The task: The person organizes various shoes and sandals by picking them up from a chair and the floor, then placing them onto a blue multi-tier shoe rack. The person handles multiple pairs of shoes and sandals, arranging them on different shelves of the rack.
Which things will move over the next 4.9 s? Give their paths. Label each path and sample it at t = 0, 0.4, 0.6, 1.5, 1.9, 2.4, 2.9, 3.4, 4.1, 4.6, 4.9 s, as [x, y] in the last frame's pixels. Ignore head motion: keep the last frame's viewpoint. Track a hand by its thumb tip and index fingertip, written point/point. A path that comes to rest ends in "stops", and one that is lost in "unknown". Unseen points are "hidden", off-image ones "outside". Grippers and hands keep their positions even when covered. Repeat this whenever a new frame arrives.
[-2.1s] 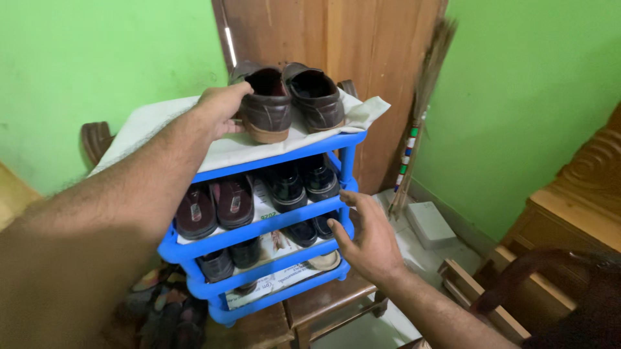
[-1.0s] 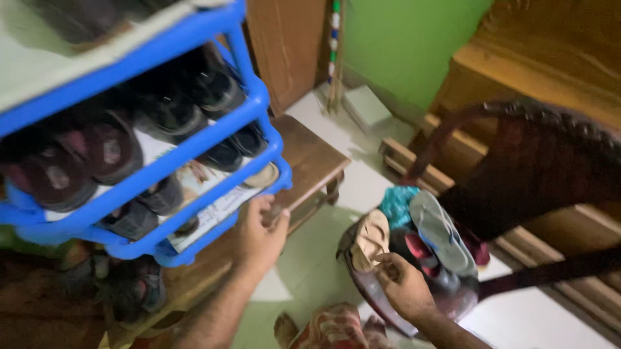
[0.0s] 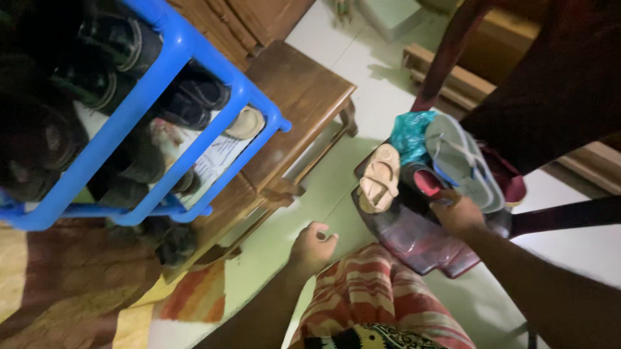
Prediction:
black strap shoe with red insole: [427, 186] [421, 180] [413, 192] [360, 227] [326, 244] [330, 249] [319, 271] [279, 310] outside outside outside
black strap shoe with red insole: hidden hidden hidden [412, 173] [419, 172] [415, 192] [472, 235] [431, 225] [252, 258] outside outside
left hand: [336, 235]/[324, 227] [324, 243]/[317, 242] [332, 241]/[323, 236] [342, 258]/[342, 243] [315, 279]/[309, 264] [325, 284]/[307, 262] [320, 294]/[315, 279] [298, 304]/[307, 279] outside/[236, 329] outside outside
right hand: [434, 207]/[437, 199] [426, 204]/[434, 196] [429, 217]/[434, 210] [400, 206]/[397, 192] [407, 187]/[416, 177] [431, 208]/[435, 205] [471, 221]/[474, 213] [423, 200]/[444, 211] [244, 286]/[267, 264] outside outside

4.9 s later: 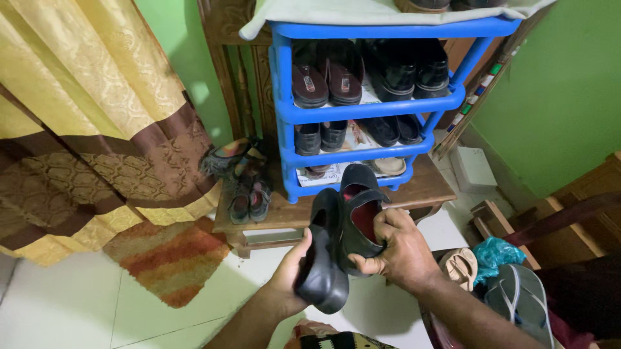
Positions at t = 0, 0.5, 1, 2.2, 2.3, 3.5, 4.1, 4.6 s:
black strap shoe with red insole: [323, 252] [306, 234] [309, 233] outside outside outside outside outside
black strap shoe with red insole: [361, 217] [361, 216] [341, 217] outside outside outside outside outside
left hand: [304, 233]/[336, 242] [312, 242]/[316, 234] [311, 225]/[329, 230] outside outside outside outside outside
right hand: [352, 264]/[378, 240] [351, 266]/[375, 239] [336, 272]/[362, 242] [419, 27]/[437, 4] outside outside outside outside

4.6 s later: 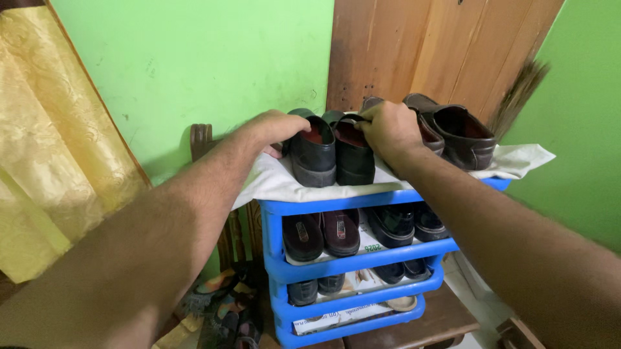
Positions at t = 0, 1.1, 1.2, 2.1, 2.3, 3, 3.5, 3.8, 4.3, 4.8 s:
black strap shoe with red insole: [311, 147] [309, 154] [310, 154] [299, 157] stops
black strap shoe with red insole: [352, 147] [351, 155] [353, 156] [353, 161] stops
left hand: [309, 128]/[296, 126] [317, 131]/[304, 137] [311, 137]/[294, 136] [293, 167]/[271, 147] [276, 255]/[236, 233] outside outside outside outside outside
right hand: [359, 124]/[362, 121] [366, 134]/[374, 140] [361, 142]/[379, 143] [400, 192]/[401, 186] [413, 299]/[416, 280] outside outside outside outside outside

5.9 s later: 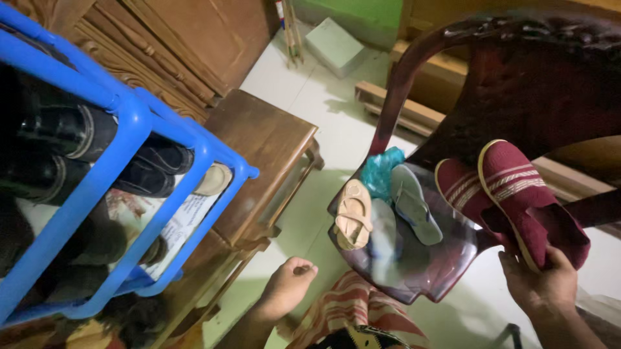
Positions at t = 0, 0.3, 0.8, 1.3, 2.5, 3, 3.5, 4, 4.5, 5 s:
maroon striped slip-on shoe: [470, 198] [449, 188] [238, 213] [141, 259] outside outside outside outside outside outside
maroon striped slip-on shoe: [529, 204] [520, 192] [321, 171] [225, 192] [63, 342] outside outside outside outside outside
left hand: [315, 268]/[309, 267] [326, 270]/[322, 270] [289, 254]/[272, 226] [164, 273]/[170, 256] outside outside outside outside outside outside
right hand: [546, 245]/[526, 228] [542, 239]/[516, 222] [360, 218]/[332, 211] [285, 221]/[268, 234] outside outside outside outside outside outside

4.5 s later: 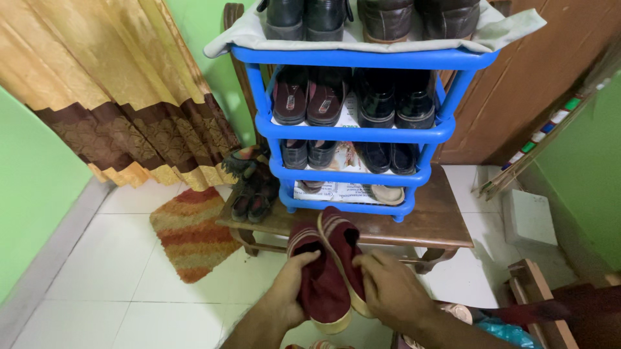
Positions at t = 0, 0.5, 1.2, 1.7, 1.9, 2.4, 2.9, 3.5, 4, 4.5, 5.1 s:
maroon striped slip-on shoe: [317, 274] [330, 296] [312, 219] [337, 211] [346, 213] [362, 219] [379, 232] [386, 251] [385, 265] [384, 269] [380, 275]
maroon striped slip-on shoe: [346, 254] [363, 277] [347, 218] [368, 223] [378, 225] [394, 231] [411, 246] [418, 263] [417, 274] [413, 275] [408, 278]
pair of dark brown sandals: [309, 98] [309, 98] [309, 98] [309, 98] [300, 89] [294, 89] [289, 105] [309, 231] [305, 206] [310, 192] [312, 180]
left hand: [316, 252]/[335, 257] [325, 264]/[346, 271] [301, 173]/[305, 182] [302, 118]/[289, 92] [320, 93]/[312, 77] [306, 78]/[302, 78] [298, 91]/[301, 86] [309, 240]/[314, 228] [308, 222]/[310, 203] [317, 192]/[317, 172] [326, 165]/[322, 162]
right hand: [362, 274]/[354, 260] [348, 271]/[340, 258] [322, 218]/[334, 223] [346, 207]/[358, 214] [356, 214]/[368, 221] [371, 223]/[382, 233] [390, 238]/[400, 244] [397, 257]/[407, 265] [397, 270]/[407, 275] [396, 273]/[405, 281] [390, 281]/[398, 288]

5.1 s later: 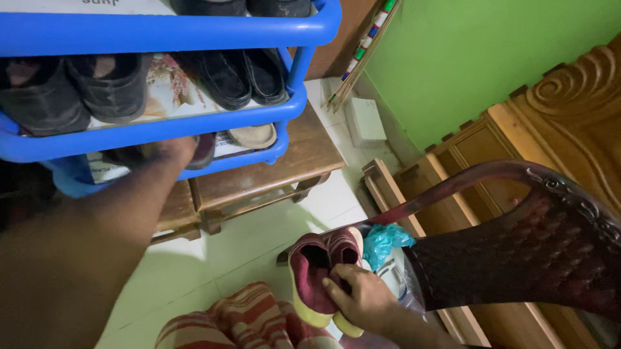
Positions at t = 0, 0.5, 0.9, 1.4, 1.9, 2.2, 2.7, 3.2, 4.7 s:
maroon striped slip-on shoe: [311, 278] [304, 271] [304, 272] [283, 273] [199, 269] [93, 271] hidden outside outside
maroon striped slip-on shoe: [345, 271] [337, 265] [337, 269] [321, 270] [244, 265] [145, 255] hidden outside outside
pair of dark brown sandals: [175, 153] [180, 147] [178, 144] [184, 164] stops
left hand: [193, 123]/[185, 118] [208, 118]/[201, 113] [207, 125]/[201, 118] [214, 233]/[193, 205] [184, 268]/[158, 232] outside/[112, 246] outside outside outside
right hand: [326, 284]/[337, 286] [318, 279]/[328, 276] [318, 278]/[326, 275] [300, 280]/[309, 268] [222, 277]/[238, 258] [136, 287]/[165, 254] outside outside [47, 34]/outside

